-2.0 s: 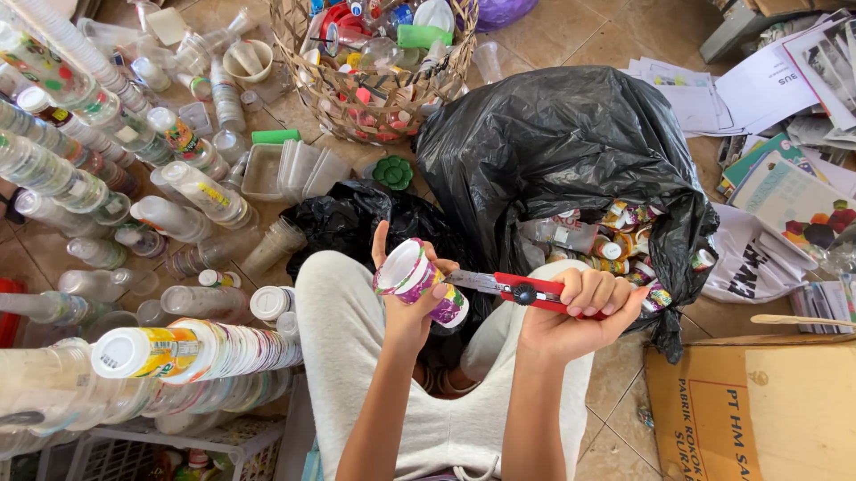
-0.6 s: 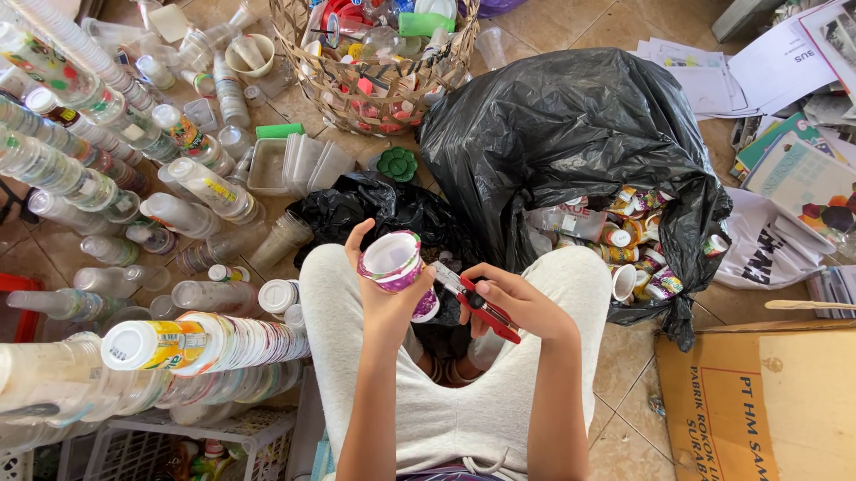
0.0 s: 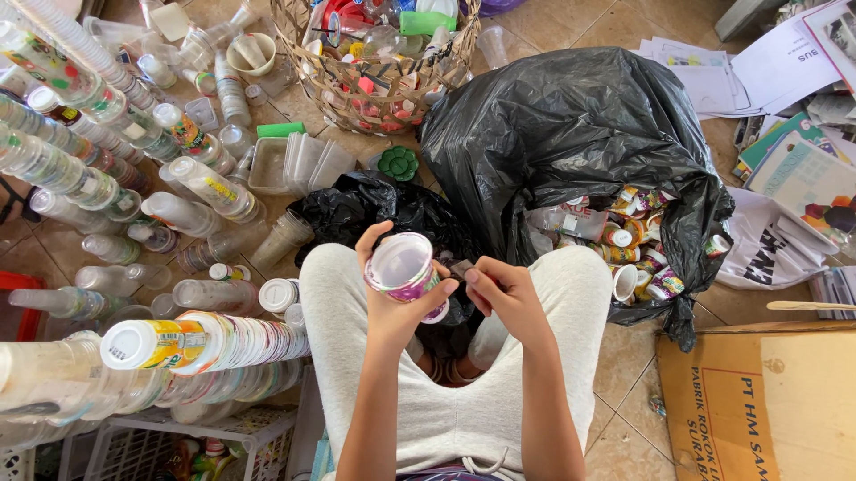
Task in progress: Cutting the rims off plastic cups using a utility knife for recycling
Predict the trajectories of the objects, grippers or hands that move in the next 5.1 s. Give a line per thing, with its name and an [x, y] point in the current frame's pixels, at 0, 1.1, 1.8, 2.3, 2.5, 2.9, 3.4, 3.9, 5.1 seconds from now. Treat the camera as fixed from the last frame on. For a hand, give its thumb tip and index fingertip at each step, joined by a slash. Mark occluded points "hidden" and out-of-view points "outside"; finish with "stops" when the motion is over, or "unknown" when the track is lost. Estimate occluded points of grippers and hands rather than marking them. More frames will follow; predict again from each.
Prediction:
purple and white plastic cup: [407, 275] [428, 295] [427, 277] [448, 290] [451, 286] [447, 291] [443, 278] [444, 292] [447, 276]
red utility knife: [473, 279] [503, 289] [512, 285] [501, 270] [506, 265] [505, 276] [514, 270] [494, 274] [494, 279]
left hand: [461, 289]/[393, 226] [413, 361]/[425, 249] [463, 301]/[411, 241] [418, 250]/[466, 266] [406, 252]/[459, 253] [433, 258]/[440, 247] [429, 259]/[408, 242] [416, 254]/[438, 227] [456, 294]/[428, 262]
right hand: [468, 270]/[473, 299] [471, 278]/[481, 293] [492, 277]/[483, 274] [507, 267]/[488, 231] [521, 280]/[509, 226] [502, 275]/[492, 230] [532, 267]/[507, 223] [494, 276]/[488, 232] [493, 288]/[487, 255]

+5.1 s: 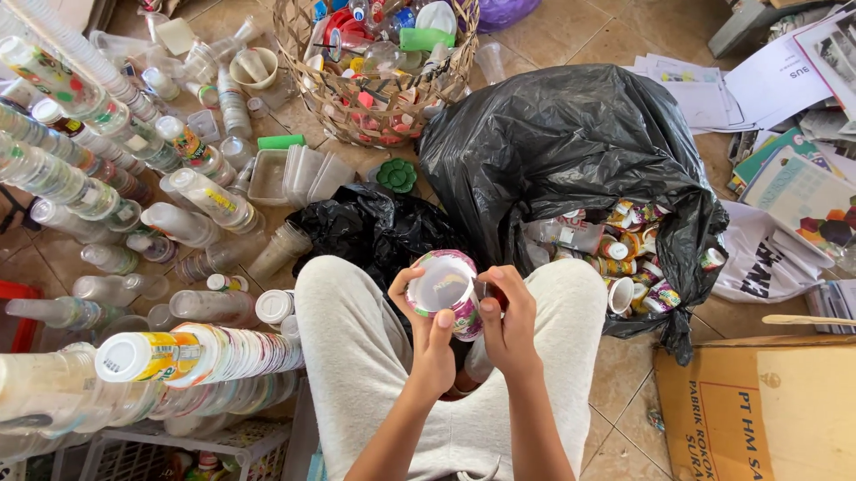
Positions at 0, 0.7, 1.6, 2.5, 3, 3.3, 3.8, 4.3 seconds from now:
purple and white plastic cup: [445, 291] [444, 285] [445, 283] [445, 289] [436, 296] [436, 300] [428, 304] [428, 283]
left hand: [454, 310]/[426, 277] [452, 304]/[424, 268] [461, 310]/[428, 264] [435, 315]/[436, 238] [417, 320]/[435, 238] [429, 326]/[448, 250] [409, 312]/[442, 239] [391, 298]/[423, 250]
right hand: [491, 303]/[485, 270] [490, 295]/[482, 260] [486, 275]/[477, 237] [490, 276]/[479, 230] [482, 281]/[467, 237] [482, 282]/[468, 241] [473, 286]/[456, 246] [474, 287]/[464, 240]

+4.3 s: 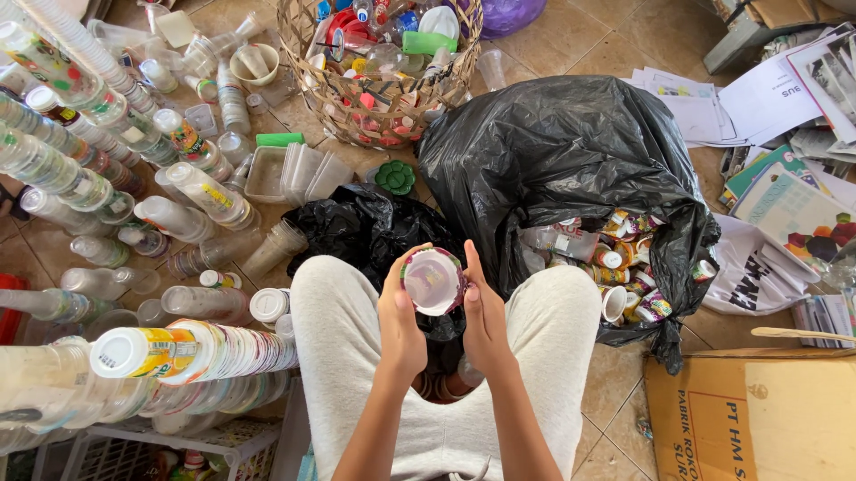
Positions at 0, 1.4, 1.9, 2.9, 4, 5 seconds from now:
purple and white plastic cup: [433, 282] [402, 307] [405, 308] [415, 296] [399, 279] [405, 292]
red utility knife: hidden hidden [447, 345] [454, 307] [469, 292] [463, 283]
left hand: [398, 295]/[428, 249] [394, 317]/[418, 288] [393, 316]/[416, 290] [432, 316]/[409, 262] [394, 254]/[415, 264] [423, 272]/[412, 288]
right hand: [479, 288]/[469, 241] [454, 303]/[445, 254] [455, 300]/[442, 256] [462, 311]/[458, 258] [489, 269]/[477, 228] [440, 273]/[462, 239]

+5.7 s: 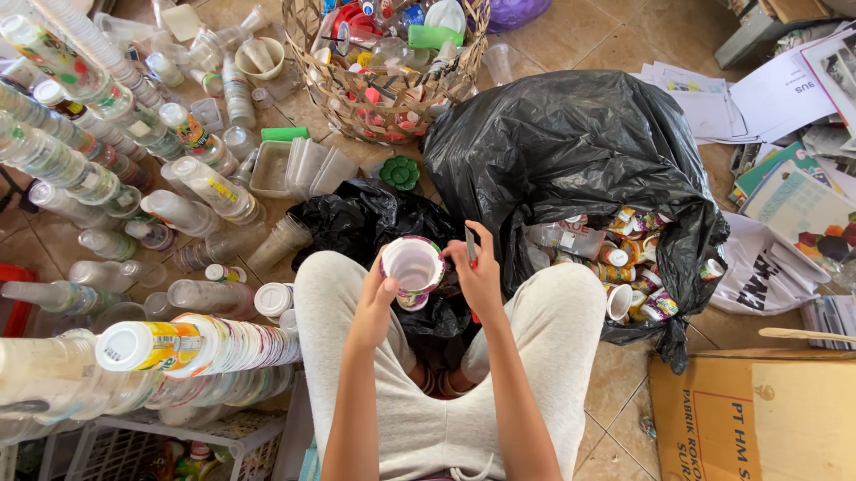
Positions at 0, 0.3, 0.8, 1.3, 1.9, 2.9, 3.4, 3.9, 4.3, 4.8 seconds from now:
purple and white plastic cup: [412, 271] [423, 289] [422, 291] [440, 299] [444, 300] [454, 290] [444, 282] [428, 229] [421, 195] [422, 216]
red utility knife: [473, 267] [481, 299] [495, 311] [509, 300] [500, 293] [525, 276] [521, 269] [499, 283] [471, 317] [470, 317]
left hand: [398, 277]/[408, 244] [416, 343]/[421, 263] [413, 356]/[416, 262] [471, 325]/[449, 274] [468, 324]/[456, 278] [467, 320]/[454, 264] [455, 318]/[452, 288] [438, 260]/[426, 214] [442, 214]/[421, 170] [440, 235]/[402, 199]
right hand: [453, 245]/[465, 224] [506, 284]/[470, 248] [491, 329]/[467, 268] [466, 282]/[473, 275] [471, 277]/[470, 286] [488, 263]/[487, 223] [487, 256]/[474, 234] [528, 227]/[486, 229] [489, 278]/[468, 289] [483, 293]/[471, 289]

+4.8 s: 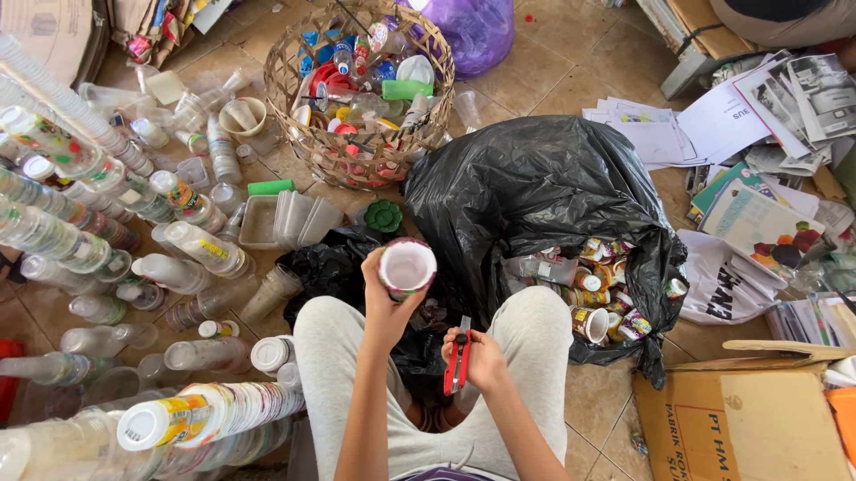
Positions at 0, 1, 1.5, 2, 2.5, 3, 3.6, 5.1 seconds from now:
purple and white plastic cup: [407, 269] [412, 297] [413, 297] [421, 300] [429, 294] [423, 295] [416, 298] [438, 298]
red utility knife: [459, 355] [469, 319] [473, 329] [473, 334] [473, 327] [472, 327] [475, 321] [473, 308]
left hand: [424, 285]/[387, 254] [421, 334]/[408, 260] [391, 325]/[408, 264] [397, 317]/[425, 266] [402, 304]/[432, 263] [397, 304]/[426, 264] [383, 298]/[423, 266] [432, 279]/[429, 248]
right hand: [470, 331]/[458, 327] [465, 326]/[461, 279] [472, 336]/[460, 291] [472, 340]/[453, 296] [473, 335]/[462, 294] [468, 332]/[454, 301] [470, 324]/[457, 299] [466, 308]/[466, 270]

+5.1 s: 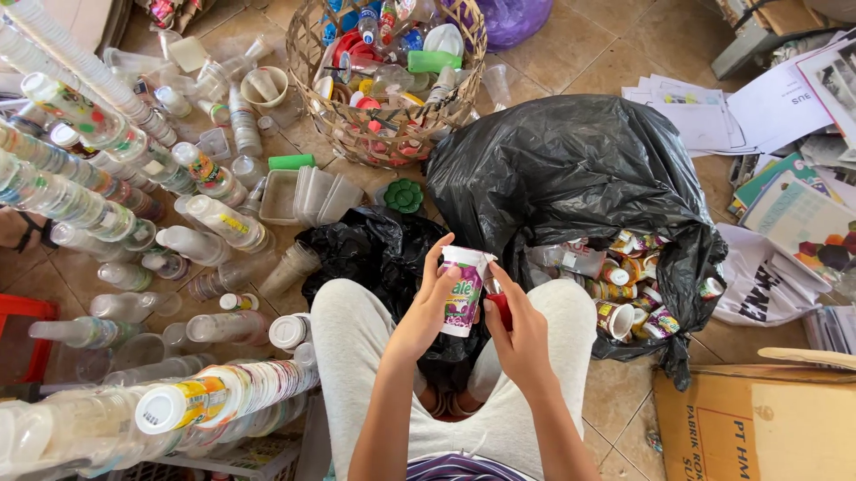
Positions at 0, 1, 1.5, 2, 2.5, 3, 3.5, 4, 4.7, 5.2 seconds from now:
purple and white plastic cup: [461, 290] [458, 291] [456, 278] [458, 284] [463, 283] [471, 291] [469, 295] [474, 301] stops
red utility knife: [498, 302] [502, 297] [480, 300] [507, 298] [503, 320] [510, 326] [504, 324] [513, 330] stops
left hand: [456, 271]/[454, 238] [463, 283]/[441, 240] [456, 277]/[434, 230] [452, 281]/[436, 238] [448, 289]/[443, 253] [448, 304]/[447, 259] [445, 301]/[449, 257] [453, 301]/[463, 259] [452, 308]/[461, 263] [465, 310]/[465, 264]
right hand: [490, 302]/[491, 263] [494, 298]/[489, 262] [477, 295]/[484, 258] [515, 297]/[511, 258] [510, 304]/[487, 307] [522, 307]/[498, 319] [515, 315]/[493, 328] [524, 316]/[502, 324] [517, 323]/[498, 325] [524, 323]/[504, 331]

